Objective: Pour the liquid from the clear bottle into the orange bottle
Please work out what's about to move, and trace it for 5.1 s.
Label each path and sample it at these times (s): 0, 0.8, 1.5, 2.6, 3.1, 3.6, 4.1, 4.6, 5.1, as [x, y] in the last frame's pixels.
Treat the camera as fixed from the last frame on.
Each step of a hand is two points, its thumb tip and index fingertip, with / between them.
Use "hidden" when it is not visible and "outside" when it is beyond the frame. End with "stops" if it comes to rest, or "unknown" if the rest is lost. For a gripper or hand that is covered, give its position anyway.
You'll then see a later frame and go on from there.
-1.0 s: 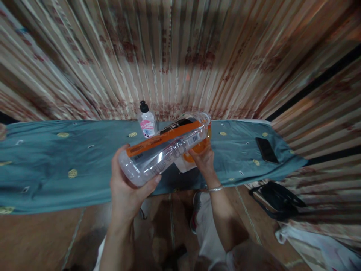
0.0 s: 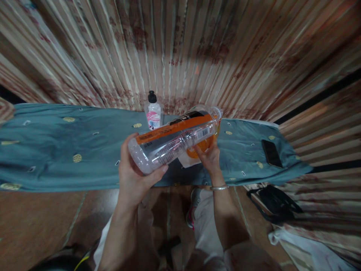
large clear bottle with orange and black label: [173, 141] [166, 142] stops
left hand: [170, 163]/[139, 134] [161, 161]/[132, 136] stops

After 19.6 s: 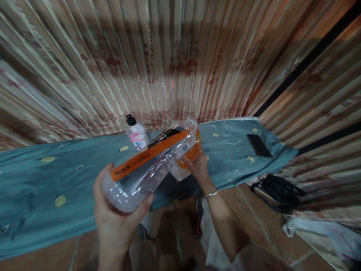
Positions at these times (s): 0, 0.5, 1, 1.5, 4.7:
large clear bottle with orange and black label: [149, 165] [149, 165] [149, 165] [149, 165] [140, 158]
small orange bottle: [193, 150] [193, 150] [193, 150] [193, 150] [188, 143]
left hand: [146, 191]/[113, 165] [146, 191]/[111, 165] [148, 190]/[112, 165] [150, 191]/[113, 165] [140, 182]/[109, 160]

